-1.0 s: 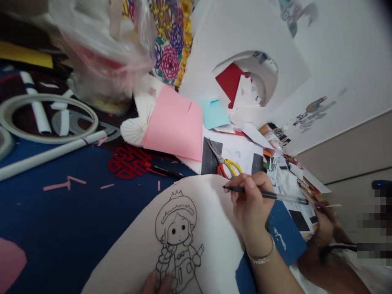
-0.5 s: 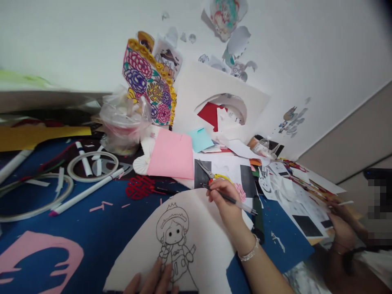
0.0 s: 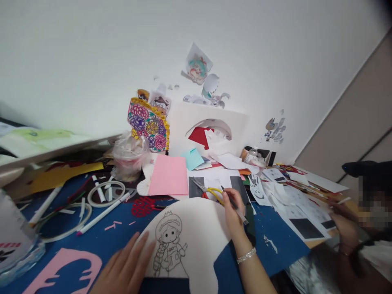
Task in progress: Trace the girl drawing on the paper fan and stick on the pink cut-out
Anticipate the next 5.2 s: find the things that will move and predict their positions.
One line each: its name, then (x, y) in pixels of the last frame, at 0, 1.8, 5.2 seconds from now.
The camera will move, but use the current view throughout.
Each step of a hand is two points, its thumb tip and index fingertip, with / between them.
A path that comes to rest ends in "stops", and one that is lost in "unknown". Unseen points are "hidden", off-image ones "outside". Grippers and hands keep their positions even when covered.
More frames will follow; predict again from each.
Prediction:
black pen with clear barrel: (235, 206) (225, 207) (165, 216)
left hand: (153, 284)/(157, 244) outside/(147, 274) unknown
right hand: (225, 193)/(224, 192) (225, 208)/(224, 201) (166, 225)/(160, 223)

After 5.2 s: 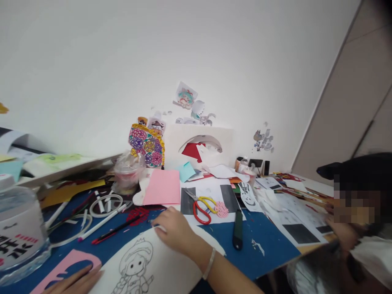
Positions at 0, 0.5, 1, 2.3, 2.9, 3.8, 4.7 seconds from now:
white paper fan with girl drawing: hidden hidden hidden (152, 231) (151, 206) (169, 280) (178, 279)
black pen with clear barrel: (158, 226) (162, 222) (162, 222) (162, 222) (162, 222) (162, 222) (148, 248)
right hand: (156, 229)/(151, 227) (233, 204)/(233, 198) (222, 207)/(228, 200) (228, 203)/(230, 204) (227, 205)/(229, 205) (231, 203)/(233, 202) (231, 202)/(233, 205)

